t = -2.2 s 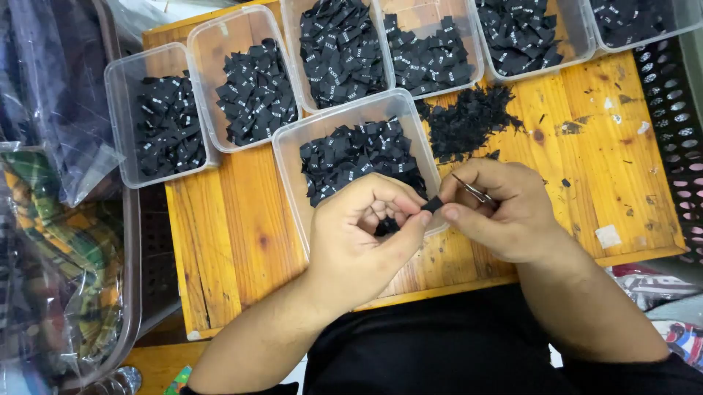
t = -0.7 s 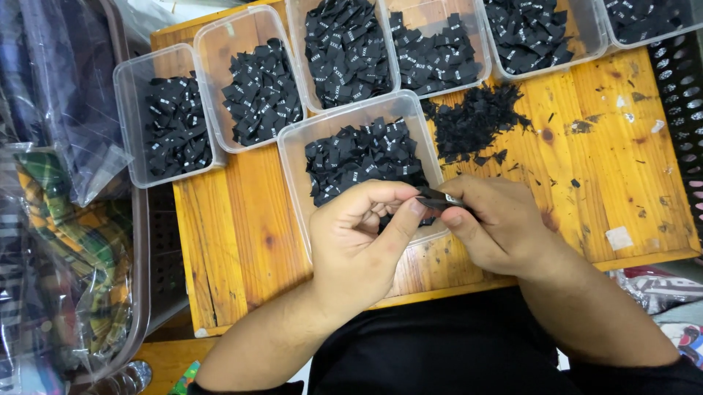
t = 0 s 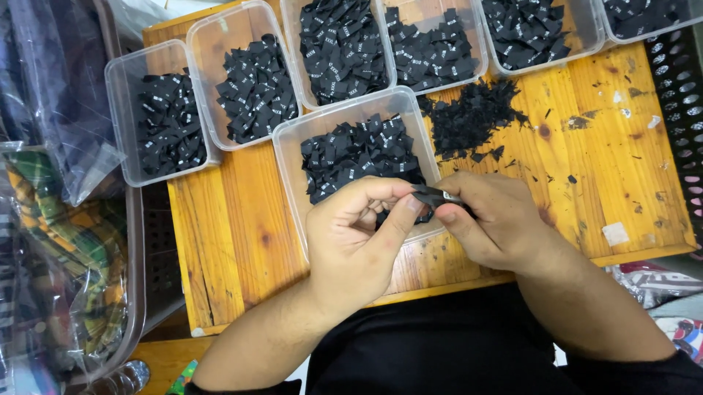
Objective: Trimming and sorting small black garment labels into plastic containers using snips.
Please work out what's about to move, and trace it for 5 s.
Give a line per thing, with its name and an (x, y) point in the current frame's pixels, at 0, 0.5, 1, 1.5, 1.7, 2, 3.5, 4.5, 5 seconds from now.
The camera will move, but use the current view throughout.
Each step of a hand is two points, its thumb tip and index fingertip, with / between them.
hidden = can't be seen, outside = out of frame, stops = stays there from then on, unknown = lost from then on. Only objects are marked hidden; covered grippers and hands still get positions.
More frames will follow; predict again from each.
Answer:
metal thread snips: (438, 196) (459, 209) (480, 212) (520, 178) (521, 170) (522, 171) (519, 202) (483, 244) (489, 238)
small black garment label: (416, 194) (440, 205) (475, 206) (465, 194) (457, 196) (453, 196) hidden hidden hidden
left hand: (418, 202)/(416, 192) (444, 211)/(442, 206) (474, 214)/(474, 211) (459, 206)/(464, 191) (439, 201)/(461, 184) (432, 201)/(458, 184) (355, 168)/(358, 168) (444, 244)/(443, 238) (452, 248)/(444, 233)
right hand: (443, 211)/(433, 203) (464, 225)/(455, 212) (484, 222)/(475, 217) (533, 186)/(499, 189) (535, 183)/(500, 186) (534, 185)/(500, 186) (555, 211)/(496, 198) (453, 263)/(446, 247) (445, 252)/(466, 254)

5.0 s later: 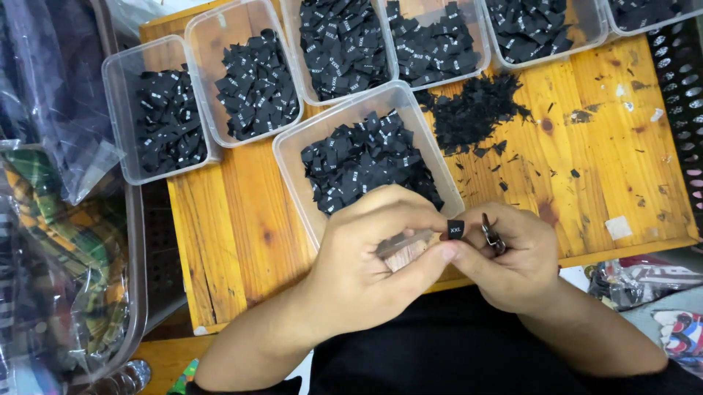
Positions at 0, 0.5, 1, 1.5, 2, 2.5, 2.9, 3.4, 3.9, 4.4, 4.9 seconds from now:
metal thread snips: (491, 234) (492, 231) (471, 233) (465, 237) (464, 234) (462, 234) (460, 233) (467, 225) (463, 228) (461, 230) (480, 205)
small black XXL garment label: (455, 229) (437, 225) (444, 222) (442, 230) (439, 229) (436, 229) (436, 227) (442, 227) (437, 224) (434, 225) (435, 208)
left hand: (456, 244)/(448, 228) (437, 229)/(439, 222) (438, 224)/(441, 216) (434, 230)/(437, 227) (436, 231)/(435, 225) (433, 231)/(433, 226) (433, 230)/(432, 227) (438, 228)/(437, 228) (434, 226)/(435, 227) (433, 228)/(434, 226) (435, 223)/(427, 187)
right hand: (447, 247)/(468, 249) (465, 245)/(457, 232) (484, 253)/(464, 245) (468, 258)/(456, 237) (468, 254)/(457, 238) (467, 254)/(452, 237) (464, 251)/(451, 234) (474, 240)/(464, 239) (467, 244)/(456, 229) (464, 244)/(453, 230) (493, 220)/(474, 227)

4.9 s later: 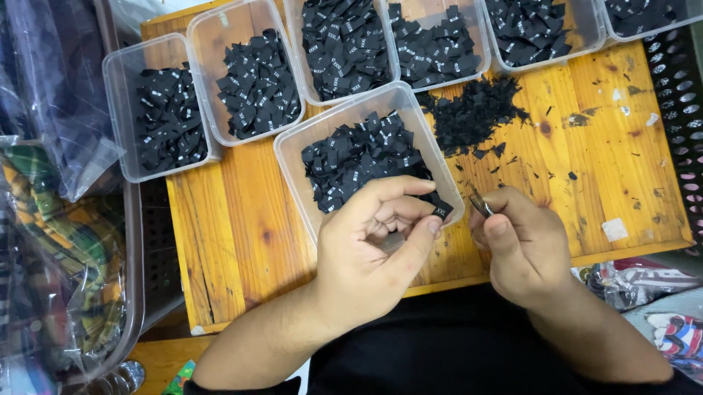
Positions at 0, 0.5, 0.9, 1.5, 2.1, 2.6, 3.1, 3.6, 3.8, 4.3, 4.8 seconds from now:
metal thread snips: (481, 205) (483, 197) (488, 197) (492, 213) (489, 219) (481, 225) (470, 222) (465, 227) (464, 230) (463, 229) (459, 232)
small black XXL garment label: (438, 207) (437, 210) (433, 215) (439, 223) (446, 231) (444, 238) (428, 212) (433, 220) stops
left hand: (437, 223)/(430, 187) (437, 220)/(430, 208) (428, 215)/(439, 197) (439, 225)/(433, 222) (450, 235)/(443, 229) (449, 240)/(446, 240) (430, 218)/(423, 209) (431, 225)/(430, 220) (430, 226)/(429, 223) stops
right hand: (494, 220)/(475, 227) (497, 211)/(473, 219) (498, 215)/(472, 211) (459, 231)/(458, 218) (461, 231)/(464, 232) (466, 235)/(461, 236) (486, 240)/(454, 230) (468, 245)/(457, 219) (467, 249)/(456, 221) (464, 248)/(452, 218) (462, 250)/(448, 229)

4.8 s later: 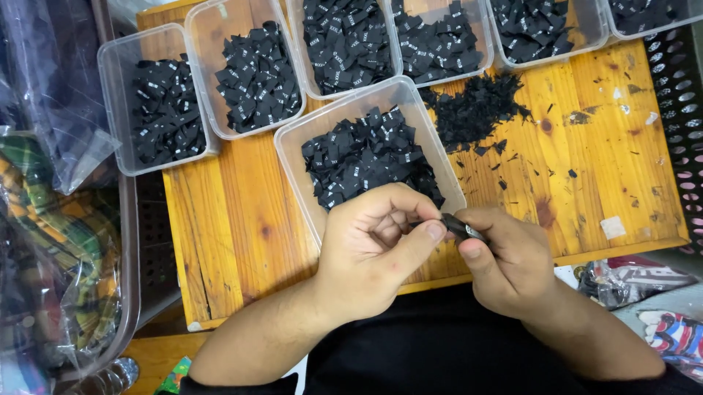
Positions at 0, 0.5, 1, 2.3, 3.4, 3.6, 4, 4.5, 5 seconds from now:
metal thread snips: (464, 228) (466, 219) (455, 225) (472, 226) (472, 226) (469, 226) (495, 206) (525, 211) (530, 192)
small black XXL garment label: (438, 221) (434, 208) (431, 215) (451, 222) (457, 221) (453, 215) (458, 206) (470, 227) (470, 211)
left hand: (440, 224)/(438, 225) (432, 215)/(429, 208) (433, 220)/(434, 216) (448, 225)/(447, 223) (455, 225)/(452, 222) (450, 222)/(450, 215) (454, 222)/(460, 201) (471, 237)/(468, 197) (457, 219)/(459, 195)
right hand: (467, 246)/(452, 225) (481, 236)/(453, 231) (464, 246)/(443, 232) (481, 244)/(461, 249) (483, 244)/(464, 246) (479, 247)/(459, 242) (508, 222)/(475, 219) (486, 224)/(482, 219) (492, 209)/(485, 214)

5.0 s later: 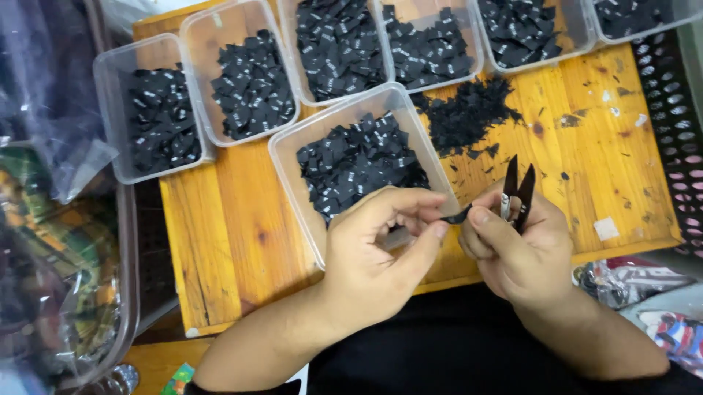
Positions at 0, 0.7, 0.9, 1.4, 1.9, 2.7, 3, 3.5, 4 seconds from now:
metal thread snips: (515, 196) (501, 189) (506, 168) (487, 182) (546, 143) (502, 158) (491, 180) (493, 173) (506, 157)
small black garment label: hidden hidden hidden hidden hidden (426, 174) (440, 198) (438, 198) hidden
left hand: (443, 224)/(445, 201) (259, 105)/(261, 110) (345, 157)/(352, 155) (355, 175)/(365, 171) (394, 180)/(379, 175) (417, 185)/(423, 179) (437, 200)/(446, 204) (436, 188)/(449, 201) (273, 105)/(274, 101)
right hand: (479, 213)/(472, 218) (507, 185)/(505, 171) (504, 179)/(516, 165) (483, 186)/(490, 168) (521, 141)/(543, 130) (521, 165)/(495, 145) (502, 199)/(483, 166) (510, 187)/(487, 166) (520, 171)/(505, 153)

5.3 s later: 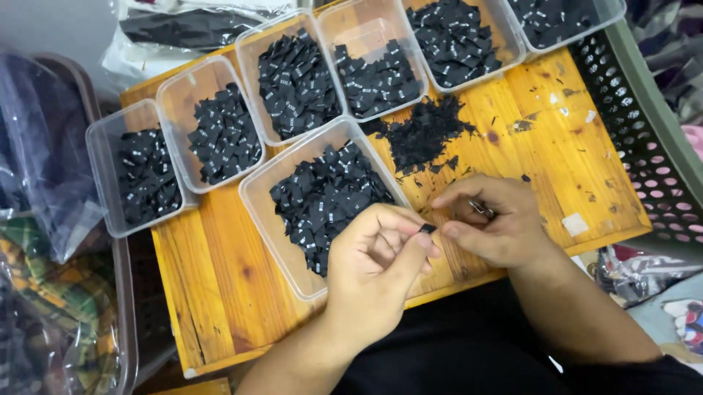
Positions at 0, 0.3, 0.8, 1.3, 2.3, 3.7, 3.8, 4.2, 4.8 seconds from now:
metal thread snips: (479, 208) (444, 201) (451, 196) (481, 212) (458, 209) (449, 226) stops
small black garment label: (427, 229) (417, 226) (411, 213) (440, 221) (427, 208) (434, 215) (434, 215) (433, 216) (427, 217)
left hand: (427, 235)/(420, 237) (419, 232)/(403, 237) (409, 218)/(418, 211) (440, 227)/(439, 220) (423, 214)/(425, 206) (433, 222)/(435, 216) (434, 223)/(436, 217) (431, 223)/(435, 217) (425, 222)/(428, 219)
right hand: (442, 226)/(438, 205) (432, 204)/(420, 207) (467, 204)/(438, 212) (446, 220)/(445, 214) (470, 225)/(442, 225) (450, 235)/(433, 230) (450, 236)/(432, 229) (457, 237)/(432, 226) (450, 237)/(435, 229)

